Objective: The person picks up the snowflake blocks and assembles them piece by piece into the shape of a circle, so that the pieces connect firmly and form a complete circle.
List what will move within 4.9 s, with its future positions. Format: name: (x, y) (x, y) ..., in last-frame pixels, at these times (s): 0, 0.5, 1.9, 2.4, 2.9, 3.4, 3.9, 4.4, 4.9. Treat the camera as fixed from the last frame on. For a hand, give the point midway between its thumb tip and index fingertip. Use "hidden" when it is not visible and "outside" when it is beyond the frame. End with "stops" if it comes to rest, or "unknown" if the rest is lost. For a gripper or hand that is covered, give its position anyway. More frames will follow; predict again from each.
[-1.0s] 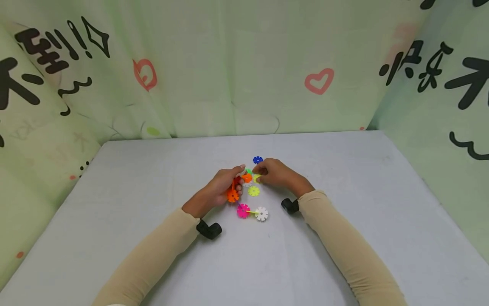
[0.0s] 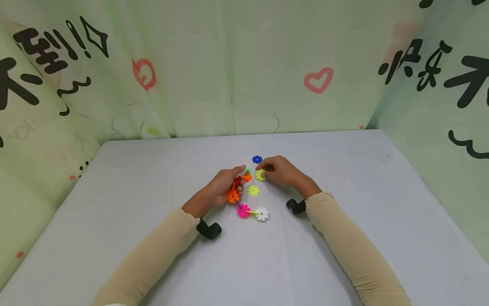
yellow snowflake block: (261, 175) (256, 168) (251, 172) (249, 169) (245, 171) stops
right hand: (266, 172) (262, 165) (260, 168) (259, 165) (269, 156) (264, 156) (263, 161) (267, 160) (266, 165)

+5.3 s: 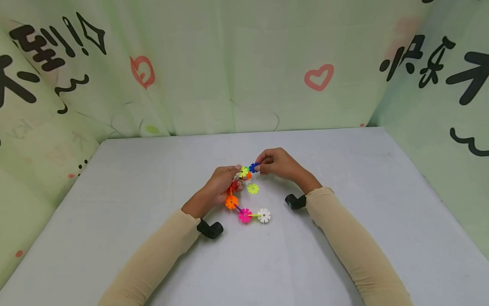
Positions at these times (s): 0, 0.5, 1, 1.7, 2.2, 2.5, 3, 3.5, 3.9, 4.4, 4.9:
yellow snowflake block: (244, 172) (243, 172) (242, 174) (235, 178) (236, 178) (236, 179) (238, 179) (237, 180) (236, 180) (230, 182) (229, 185)
blue snowflake block: (254, 167) (251, 169) (250, 171) (242, 171) (243, 172) (244, 173) (246, 174) (245, 173) (241, 175) (236, 178) (235, 178)
yellow snowflake block: (253, 189) (253, 189) (253, 189) (253, 190) (253, 184) (254, 174) (253, 167) (251, 168) (249, 169) (244, 171) (242, 173)
right hand: (263, 167) (260, 170) (258, 173) (260, 189) (262, 181) (263, 171) (263, 165) (261, 166) (258, 167) (258, 169) (253, 171)

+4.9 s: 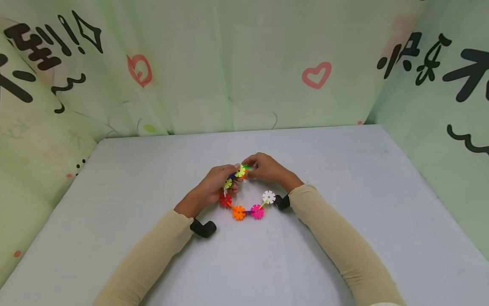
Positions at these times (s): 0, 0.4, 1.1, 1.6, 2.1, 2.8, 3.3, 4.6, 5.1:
yellow snowflake block: (228, 184) (226, 184) (227, 188) (229, 187) (231, 187) (233, 187) (230, 189) (224, 196) (227, 196)
blue snowflake block: (233, 177) (231, 177) (230, 180) (232, 179) (234, 180) (236, 180) (233, 181) (226, 187) (229, 187)
yellow snowflake block: (241, 172) (238, 172) (238, 174) (240, 173) (241, 173) (243, 174) (240, 175) (232, 180) (235, 180)
orange snowflake block: (244, 175) (244, 172) (251, 170) (253, 168) (252, 169) (249, 170) (246, 171) (238, 174) (241, 173)

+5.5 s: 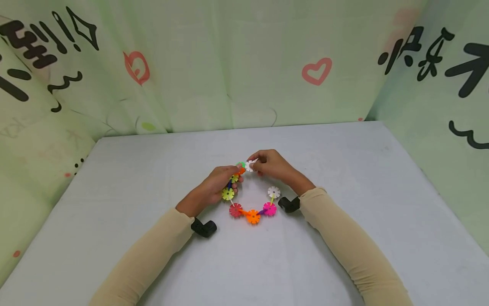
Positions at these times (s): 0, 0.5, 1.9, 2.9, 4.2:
yellow snowflake block: (228, 194) (228, 193) (225, 201) (223, 203) (228, 201)
yellow snowflake block: (235, 178) (234, 177) (225, 184) (225, 186) (230, 183)
orange snowflake block: (241, 172) (240, 171) (228, 178) (229, 178) (233, 176)
white snowflake block: (248, 167) (247, 166) (235, 172) (237, 174) (239, 170)

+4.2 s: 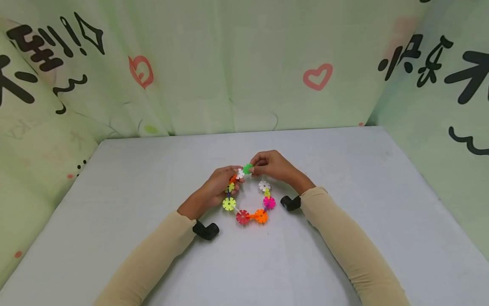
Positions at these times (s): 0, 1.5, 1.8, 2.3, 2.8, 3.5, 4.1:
left hand: (247, 170) (247, 166) (244, 164) (244, 160) (250, 167) stops
right hand: (257, 169) (273, 173) (274, 179) (270, 172) (266, 167) stops

